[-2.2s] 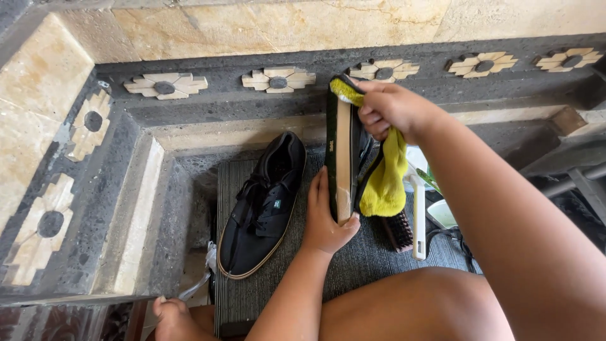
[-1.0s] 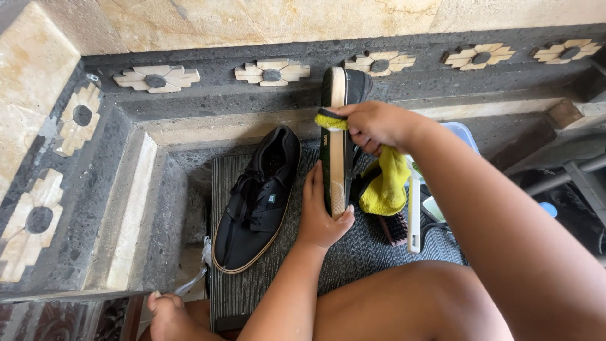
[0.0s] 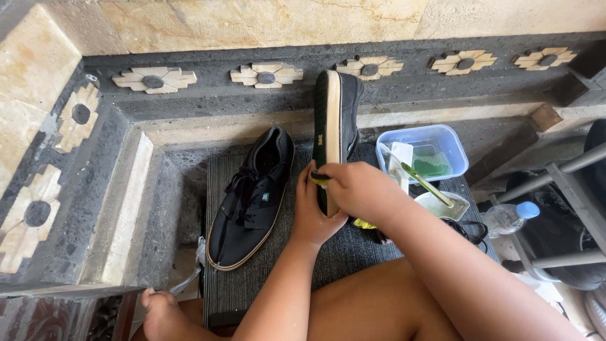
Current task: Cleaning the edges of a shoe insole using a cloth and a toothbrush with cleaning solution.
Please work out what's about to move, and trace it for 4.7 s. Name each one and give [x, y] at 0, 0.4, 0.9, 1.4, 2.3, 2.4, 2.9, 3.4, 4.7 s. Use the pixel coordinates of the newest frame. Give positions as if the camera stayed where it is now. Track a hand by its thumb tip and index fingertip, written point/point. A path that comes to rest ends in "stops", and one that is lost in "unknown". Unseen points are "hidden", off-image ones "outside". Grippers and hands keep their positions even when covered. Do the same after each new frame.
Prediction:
left hand: [348, 211]/[314, 163] [342, 207]/[312, 163] [337, 211]/[310, 163] [334, 210]/[310, 161] [340, 213]/[310, 163] stops
right hand: [337, 179]/[326, 173] [344, 182]/[320, 167] [360, 185]/[331, 170] [360, 200]/[332, 197] [357, 204]/[325, 207] [357, 206]/[327, 210] [359, 206]/[329, 212] [359, 192]/[329, 186] [352, 199]/[323, 191]

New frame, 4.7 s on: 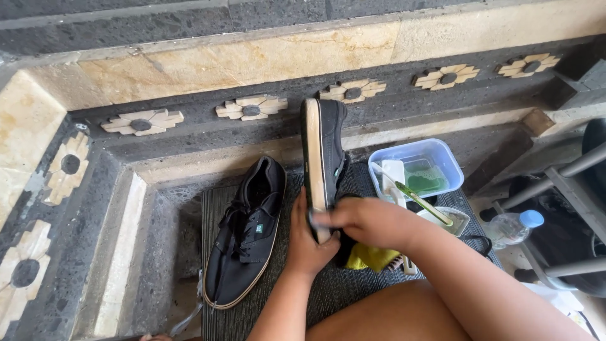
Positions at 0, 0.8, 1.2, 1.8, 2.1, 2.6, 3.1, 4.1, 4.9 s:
yellow and grey cloth: [369, 256] [365, 251] [364, 245] [368, 250] [364, 237] [361, 225] [362, 205] [360, 157] [365, 158]
right hand: [343, 227]/[314, 221] [338, 214]/[314, 210] [344, 204]/[324, 195] [347, 221]/[323, 226] [346, 190]/[320, 167] [337, 183]/[311, 181] [328, 152]/[309, 129] [324, 88]/[310, 91] [316, 99]/[303, 114]

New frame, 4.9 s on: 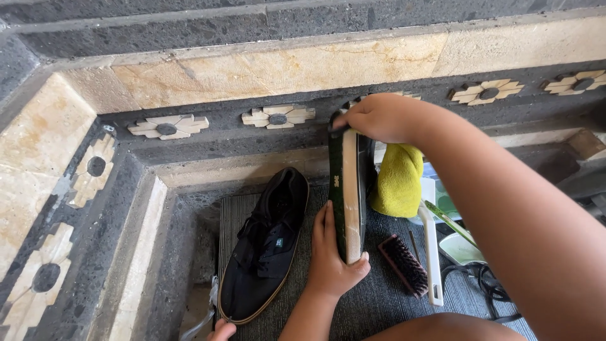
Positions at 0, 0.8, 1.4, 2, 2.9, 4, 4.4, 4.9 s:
yellow and grey cloth: [398, 178] [390, 172] [394, 188] [395, 239] [383, 248] [390, 281] [389, 260] [381, 232]
right hand: [348, 113]/[332, 127] [371, 104]/[375, 108] [361, 121]/[344, 103] [351, 157]/[336, 147] [345, 235]/[364, 232] [374, 268]/[347, 272] [356, 215]/[330, 206] [357, 180]/[339, 151]

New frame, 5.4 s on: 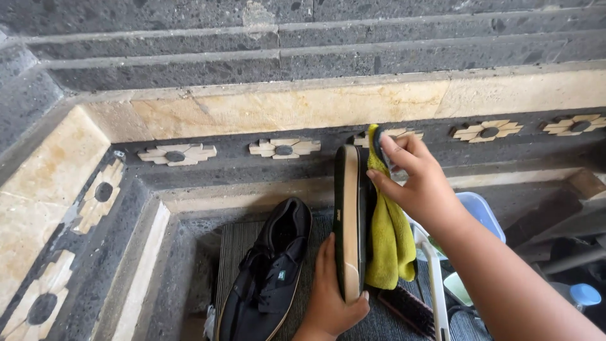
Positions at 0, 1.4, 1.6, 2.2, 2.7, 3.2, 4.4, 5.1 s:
black sneaker with tan sole: [351, 222] [352, 220] [354, 227] [357, 217] [354, 219] [354, 217] [360, 211] [350, 215]
yellow and grey cloth: [388, 227] [382, 222] [382, 233] [377, 241] [380, 289] [391, 320] [380, 325] [380, 325]
green toothbrush: [449, 258] [449, 258] [449, 258] [449, 258] [449, 258] [449, 258] [469, 256] [458, 239]
left hand: [365, 293]/[331, 235] [369, 293]/[334, 234] [370, 296]/[334, 238] [365, 300]/[336, 241] [364, 296]/[320, 243] [356, 297]/[316, 240] [366, 271]/[330, 238] [353, 276]/[323, 244]
right hand: [373, 177]/[376, 141] [372, 174]/[363, 141] [374, 188]/[356, 156] [381, 271]/[349, 251] [402, 301]/[381, 262] [383, 310]/[374, 296] [437, 254]/[424, 232] [442, 239]/[431, 219]

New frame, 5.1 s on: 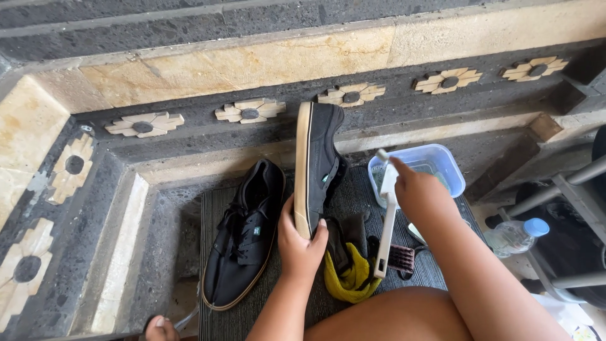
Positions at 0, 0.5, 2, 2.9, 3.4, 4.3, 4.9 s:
green toothbrush: [409, 178] [404, 176] [398, 183] [413, 177] [406, 174] [420, 182] [430, 187]
left hand: [321, 223]/[291, 197] [313, 222]/[289, 197] [305, 216]/[294, 196] [310, 217]/[294, 197] [302, 210]/[293, 194] [316, 212]/[297, 185] [322, 212]/[293, 184]
right hand: [399, 182]/[393, 166] [400, 180]/[395, 162] [392, 182]/[387, 167] [409, 176]/[401, 163] [401, 176]/[400, 158] [418, 182]/[416, 160] [423, 188]/[411, 178]

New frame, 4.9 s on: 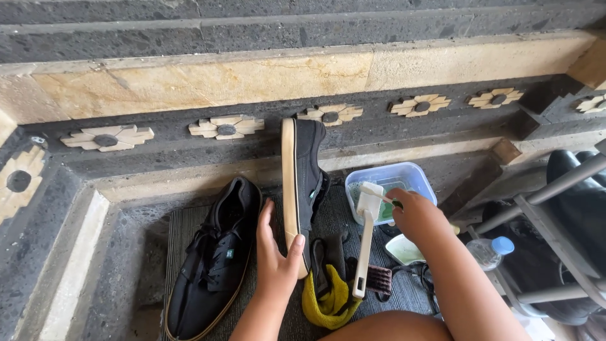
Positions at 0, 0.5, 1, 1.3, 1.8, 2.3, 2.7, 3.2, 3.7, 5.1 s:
black sneaker with tan sole: [301, 191] [303, 192] [303, 192] [303, 192] [303, 191] [302, 190] [304, 191] [302, 192] [297, 194] [298, 203]
green toothbrush: [407, 208] [423, 202] [427, 213] [420, 212] [430, 203] [429, 203] [430, 191] [423, 182] [417, 179] [338, 239]
left hand: [301, 235]/[271, 204] [299, 235]/[268, 203] [302, 238]/[269, 205] [303, 237]/[269, 205] [299, 244]/[268, 208] [307, 249]/[282, 207] [296, 249]/[275, 211] [315, 257]/[273, 210] [305, 250]/[277, 213] [273, 237]/[275, 214]
right hand: [400, 208]/[389, 199] [417, 198]/[405, 186] [429, 218]/[422, 205] [408, 205]/[408, 201] [420, 196]/[417, 191] [417, 193]/[416, 195] [424, 186]/[425, 188] [413, 179]/[419, 186] [414, 179]/[416, 170] [305, 251]/[331, 256]

